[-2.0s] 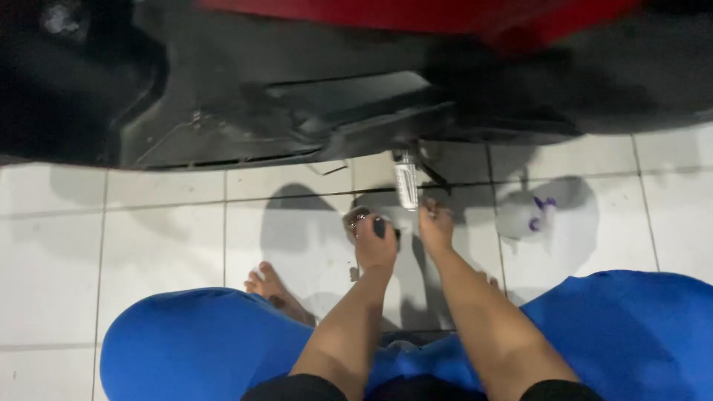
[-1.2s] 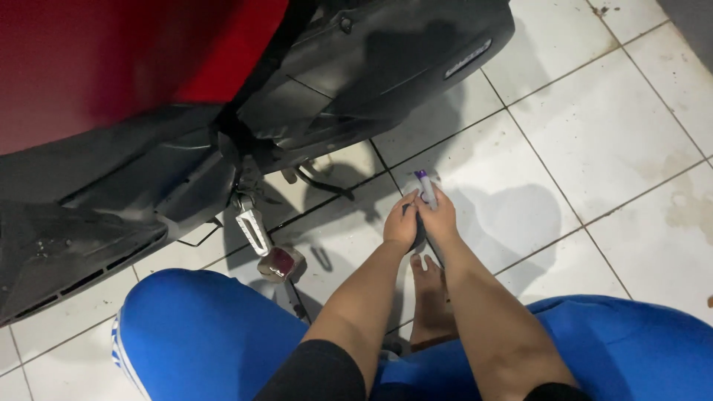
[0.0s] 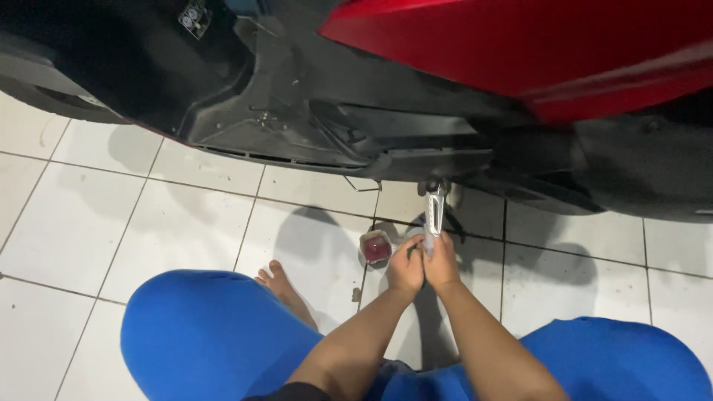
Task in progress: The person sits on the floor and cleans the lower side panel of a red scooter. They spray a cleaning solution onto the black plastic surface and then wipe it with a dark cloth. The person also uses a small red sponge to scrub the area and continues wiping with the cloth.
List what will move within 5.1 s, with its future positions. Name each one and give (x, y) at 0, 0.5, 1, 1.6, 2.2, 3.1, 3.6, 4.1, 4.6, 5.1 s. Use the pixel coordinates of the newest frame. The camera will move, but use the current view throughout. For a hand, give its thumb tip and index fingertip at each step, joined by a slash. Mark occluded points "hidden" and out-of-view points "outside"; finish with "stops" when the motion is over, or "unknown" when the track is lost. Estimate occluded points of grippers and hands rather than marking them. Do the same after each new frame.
translucent spray bottle with purple nozzle: (426, 245) (408, 252) (417, 252) (414, 235) (400, 235) (360, 227) (359, 235) (394, 253) (405, 271) (387, 276)
dark grey cloth: (413, 258) (388, 271) (386, 253) (368, 182) (316, 152) (275, 146) (272, 145) (270, 147) (281, 150) (276, 151)
left hand: (417, 250)/(424, 237) (391, 252)/(403, 240) (390, 226)/(397, 215) (350, 148)/(364, 145) (273, 117)/(286, 111) (230, 117)/(241, 111) (231, 116)/(241, 110) (230, 117)/(241, 114) (244, 117)/(255, 117) (237, 119)/(249, 118)
right hand: (419, 244)/(428, 228) (397, 244)/(405, 219) (406, 227)/(413, 215) (411, 202)/(417, 201) (393, 200)/(399, 196) (336, 193)/(345, 187) (329, 201)/(336, 196) (392, 212)/(397, 212) (402, 232)/(407, 234) (365, 244)/(372, 239)

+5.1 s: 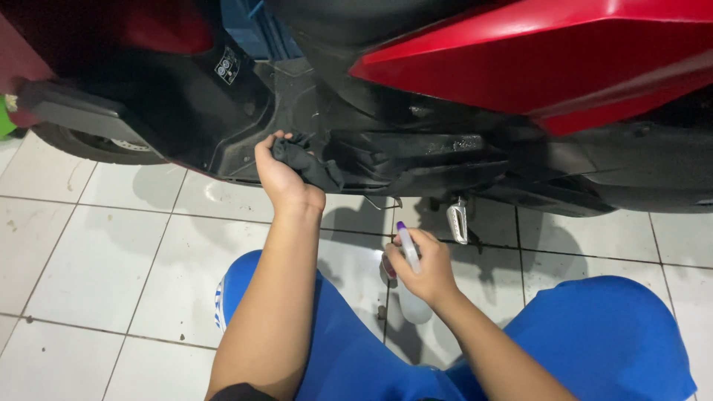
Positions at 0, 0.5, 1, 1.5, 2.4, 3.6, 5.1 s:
translucent spray bottle with purple nozzle: (412, 281) (424, 271) (462, 276) (478, 284) (497, 263) (445, 275) (425, 270)
dark grey cloth: (308, 163) (304, 162) (327, 159) (347, 160) (347, 162) (334, 161) (291, 174)
left hand: (272, 133)/(283, 132) (270, 134)/(281, 132) (295, 129)/(304, 130) (313, 128)/(321, 127) (317, 130)/(323, 130) (303, 132)/(310, 133) (257, 148)/(264, 146)
right hand: (391, 249)/(397, 245) (416, 237)/(421, 235) (456, 240)/(463, 237) (469, 243)/(476, 243) (473, 233)/(478, 228) (428, 246)/(434, 240) (415, 242)/(419, 242)

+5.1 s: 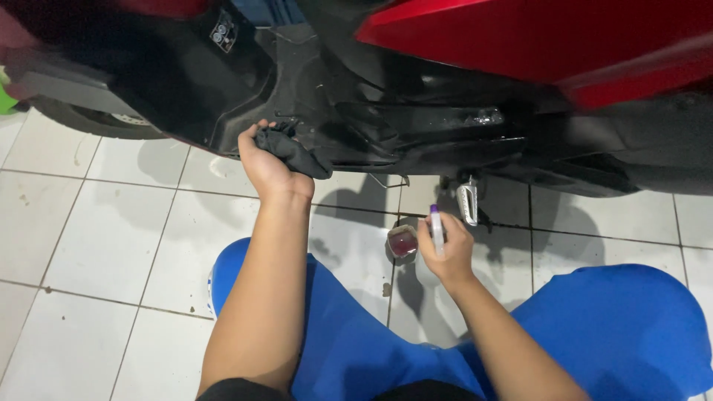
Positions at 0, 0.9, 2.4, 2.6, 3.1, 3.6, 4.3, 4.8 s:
translucent spray bottle with purple nozzle: (432, 252) (456, 245) stops
dark grey cloth: (293, 151) (399, 225) (385, 273) (379, 265) (359, 259) (351, 256) (354, 254) (357, 252)
small clear plastic tub: (402, 242) (402, 242) (399, 238) (400, 240) (391, 231) (386, 224) stops
left hand: (256, 123)/(264, 120) (408, 205)/(401, 209) (394, 248)/(388, 248) (388, 239)/(382, 236) (386, 238)/(387, 240) (380, 234)/(383, 234) stops
right hand: (423, 223)/(427, 222) (437, 235)/(463, 224) (407, 322)/(417, 328) (388, 286)/(400, 289) (389, 245)/(388, 250) (395, 246)/(395, 258) (393, 253)/(393, 257) (390, 247)/(388, 244)

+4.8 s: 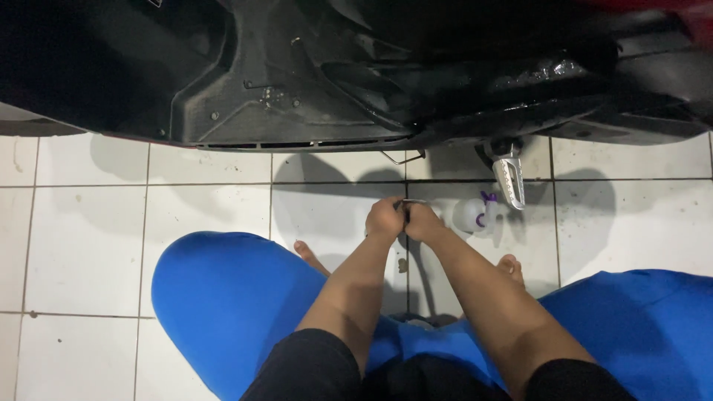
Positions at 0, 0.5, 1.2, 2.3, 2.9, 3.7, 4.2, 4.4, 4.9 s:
dark grey cloth: (369, 231) (396, 207) (396, 197) (411, 178) (411, 219) (413, 219) (409, 220) (417, 203) (410, 183)
small red sponge: hidden (410, 213) (430, 199) (504, 83) (543, 77) (550, 80) (573, 76) (561, 81) (572, 73)
small clear plastic tub: (410, 206) (409, 215) (423, 227) stops
left hand: (398, 207)/(399, 203) (401, 201)/(401, 200) (404, 185)/(402, 184) (428, 164)/(427, 160) (437, 236)/(431, 199) (424, 216)/(412, 204) (415, 220)/(404, 199) (420, 221)/(411, 208) (411, 197)/(409, 185)
right hand: (404, 218)/(400, 215) (407, 215)/(405, 201) (419, 201)/(420, 182) (494, 100)/(491, 81) (536, 90)/(540, 74) (542, 89)/(549, 75) (566, 85)/(582, 73) (554, 89)/(567, 75) (568, 80)/(582, 67)

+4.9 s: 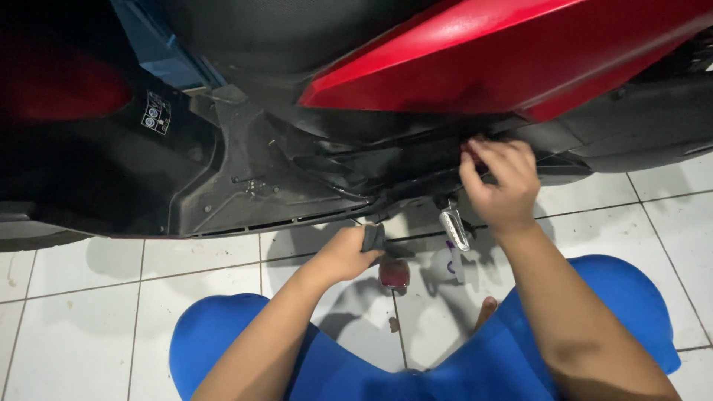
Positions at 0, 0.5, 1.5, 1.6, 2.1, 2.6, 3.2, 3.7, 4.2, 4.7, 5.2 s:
dark grey cloth: (377, 242) (373, 260) (367, 263) stops
small red sponge: (468, 147) (467, 152) (482, 142) (477, 137) (500, 133) (476, 132) (492, 126) (458, 131) (490, 123) (461, 130) (455, 125)
left hand: (378, 254)/(376, 244) (384, 245)/(382, 249) (380, 265)/(364, 246) (382, 269)/(365, 250) (384, 268)/(369, 260) (386, 268)/(373, 263) (380, 267)/(364, 253) (380, 268)/(365, 250) (379, 263)/(367, 261) (378, 263)/(360, 241) (377, 267)/(363, 247)
right hand: (467, 152)/(469, 144) (464, 157)/(465, 147) (481, 145)/(481, 141) (476, 139)/(473, 139) (502, 135)/(500, 130) (473, 137)/(473, 133) (490, 126)/(494, 123) (454, 135)/(452, 133) (494, 125)/(494, 120) (458, 137)/(458, 133) (452, 126)/(455, 128)

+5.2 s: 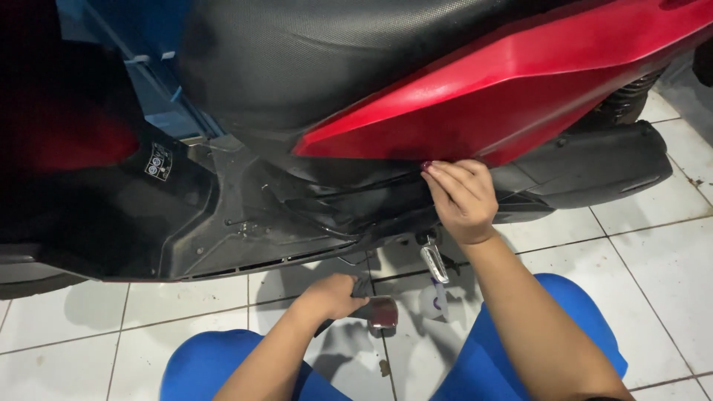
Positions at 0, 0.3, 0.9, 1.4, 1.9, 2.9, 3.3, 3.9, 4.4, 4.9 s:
dark grey cloth: (355, 301) (355, 300) (348, 308) (348, 316) (356, 310) (353, 314) stops
small red sponge: (427, 167) (408, 173) (423, 172) (424, 165) (416, 170) (387, 173) (385, 172) (366, 170) (366, 168) (371, 177)
left hand: (365, 300)/(352, 282) (365, 299)/(353, 282) (360, 303)/(345, 293) (361, 312)/(346, 308) (373, 312)/(354, 307) (361, 309)/(345, 300) (360, 310)/(344, 300) (361, 314)/(343, 304) (360, 308)/(346, 303) (361, 306)/(348, 300)
right hand: (425, 168)/(426, 169) (407, 178)/(406, 178) (424, 174)/(422, 173) (423, 171)/(422, 167) (418, 172)/(416, 171) (391, 175)/(384, 177) (387, 173)/(382, 173) (370, 177)/(366, 174) (369, 169)/(364, 170) (374, 179)/(368, 178)

